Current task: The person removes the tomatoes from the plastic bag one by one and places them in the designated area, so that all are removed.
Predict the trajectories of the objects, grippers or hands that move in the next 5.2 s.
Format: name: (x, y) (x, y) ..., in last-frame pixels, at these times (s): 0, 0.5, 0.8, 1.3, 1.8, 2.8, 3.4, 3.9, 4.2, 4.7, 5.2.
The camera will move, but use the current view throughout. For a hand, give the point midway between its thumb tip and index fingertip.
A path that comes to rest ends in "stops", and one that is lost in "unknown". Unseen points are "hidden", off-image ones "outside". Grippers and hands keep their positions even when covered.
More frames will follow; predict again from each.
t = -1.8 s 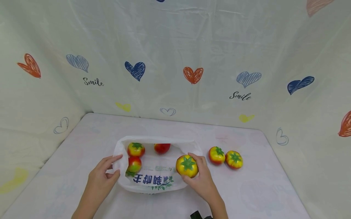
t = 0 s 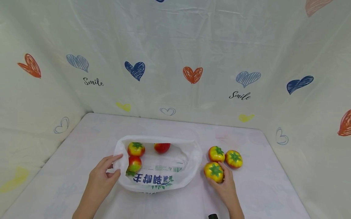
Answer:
right hand: (213, 171) (217, 175) (217, 174) (217, 174) (216, 172) (205, 167) (190, 158) (177, 152) (170, 151) (160, 147) (157, 143)

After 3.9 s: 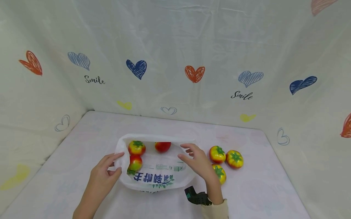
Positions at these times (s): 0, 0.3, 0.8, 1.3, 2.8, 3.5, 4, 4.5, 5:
yellow-red tomato: (163, 147) (163, 147) (163, 147) (162, 144) (160, 148) (165, 151) (167, 153) (169, 155) (168, 156)
right hand: (178, 152) (171, 151) (161, 146) (158, 142) (154, 145) (161, 150) (164, 153) (166, 155) (163, 157)

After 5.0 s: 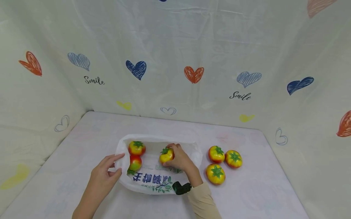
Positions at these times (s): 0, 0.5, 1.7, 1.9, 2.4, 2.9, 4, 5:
yellow-red tomato: (167, 156) (167, 159) (174, 163) (176, 165) (184, 169) (195, 167) (214, 168) (230, 170)
right hand: (163, 157) (162, 160) (170, 163) (173, 165) (181, 168) (194, 167) (214, 167) (231, 168)

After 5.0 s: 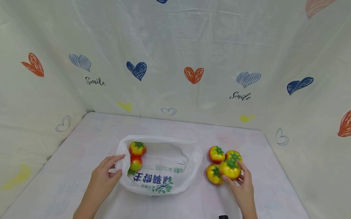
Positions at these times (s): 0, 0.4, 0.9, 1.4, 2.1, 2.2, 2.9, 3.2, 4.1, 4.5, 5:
yellow-red tomato: (230, 170) (233, 172) (236, 173) (236, 175) stops
right hand: (231, 168) (235, 170) (238, 172) (238, 176) (237, 176) (237, 176) (236, 177) (236, 178) (240, 175) (239, 170) (222, 168)

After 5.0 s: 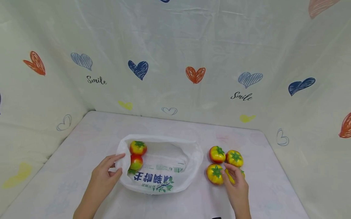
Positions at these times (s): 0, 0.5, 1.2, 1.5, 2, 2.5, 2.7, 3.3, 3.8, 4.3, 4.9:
right hand: (223, 168) (208, 167) (184, 161) (174, 158) (155, 156) (140, 163) (135, 163) (129, 163) (126, 166) (128, 167) (133, 163)

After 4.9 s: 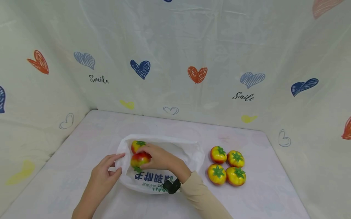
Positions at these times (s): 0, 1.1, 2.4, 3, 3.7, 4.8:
yellow-red tomato: (140, 162) (163, 163) (199, 175) (213, 182) (226, 192) (233, 192)
right hand: (135, 162) (164, 161) (204, 173) (219, 180) (232, 191) (245, 193)

